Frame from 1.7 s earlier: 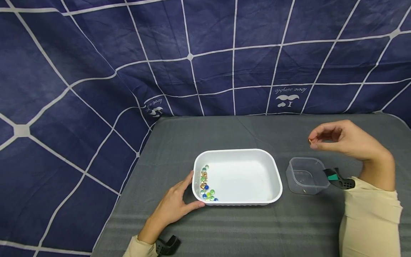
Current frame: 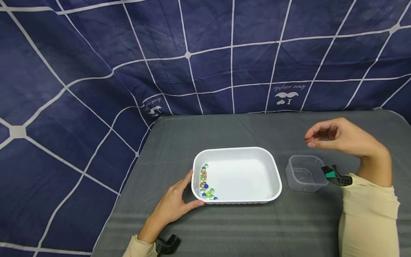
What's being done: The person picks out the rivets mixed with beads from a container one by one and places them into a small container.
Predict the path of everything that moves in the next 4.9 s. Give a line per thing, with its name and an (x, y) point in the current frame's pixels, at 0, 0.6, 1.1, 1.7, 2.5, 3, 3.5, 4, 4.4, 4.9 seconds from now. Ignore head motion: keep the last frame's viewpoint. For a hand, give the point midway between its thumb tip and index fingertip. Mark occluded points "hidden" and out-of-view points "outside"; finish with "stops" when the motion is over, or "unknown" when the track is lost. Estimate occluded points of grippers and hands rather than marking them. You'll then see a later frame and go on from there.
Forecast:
right hand: (309, 144) (291, 147) (279, 151) (266, 155) (256, 158) (247, 157) (240, 155) (231, 155) (224, 154) (214, 155)

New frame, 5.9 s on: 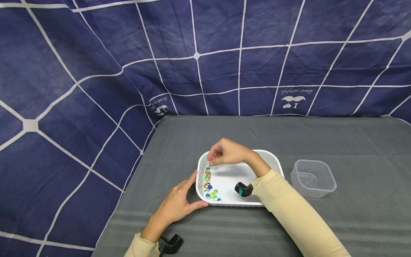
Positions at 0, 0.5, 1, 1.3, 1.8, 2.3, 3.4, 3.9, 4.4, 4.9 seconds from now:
right hand: (208, 166) (207, 179) (207, 190) (207, 193) (206, 194) (207, 195) (207, 195) (206, 193) (206, 192) (206, 187)

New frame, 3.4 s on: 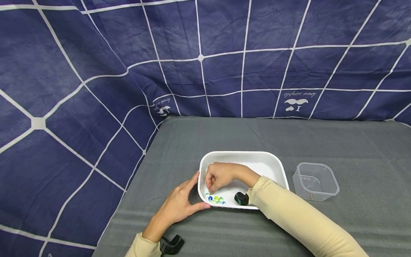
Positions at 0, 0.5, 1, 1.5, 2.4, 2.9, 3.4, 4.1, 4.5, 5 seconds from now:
small gold rivet: hidden hidden (212, 193) (212, 186) (211, 177) (212, 171) (217, 168) (227, 163) (235, 161) (246, 160)
right hand: (209, 196) (207, 194) (208, 193) (208, 188) (208, 177) (211, 172) (217, 170) (227, 165) (236, 163) (247, 162)

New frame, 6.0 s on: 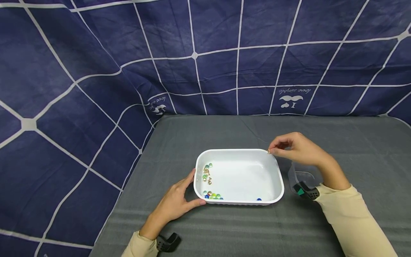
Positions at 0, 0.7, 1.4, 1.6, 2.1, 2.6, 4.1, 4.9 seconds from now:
small gold rivet: (269, 152) (286, 145) (309, 139) (314, 138) hidden hidden hidden hidden
right hand: (270, 154) (289, 146) (312, 141) (318, 142) (319, 140) (316, 140) (284, 140) (255, 143)

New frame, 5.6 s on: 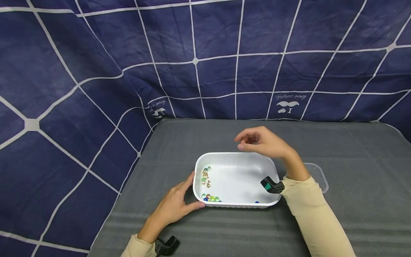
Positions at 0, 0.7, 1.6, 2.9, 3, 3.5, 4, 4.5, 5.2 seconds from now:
right hand: (236, 146) (222, 144) (210, 151) (209, 182) (210, 185) (209, 189) stops

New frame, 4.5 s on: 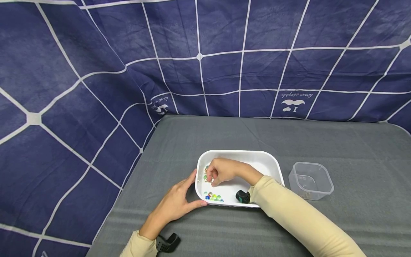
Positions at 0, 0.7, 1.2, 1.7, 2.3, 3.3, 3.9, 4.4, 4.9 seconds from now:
small gold rivet: (211, 183) (211, 183) (211, 181) (211, 179) (211, 175) (214, 167) (216, 163) (220, 158) (230, 155)
right hand: (209, 187) (209, 188) (209, 186) (208, 182) (209, 178) (213, 170) (215, 166) (218, 162) (229, 158)

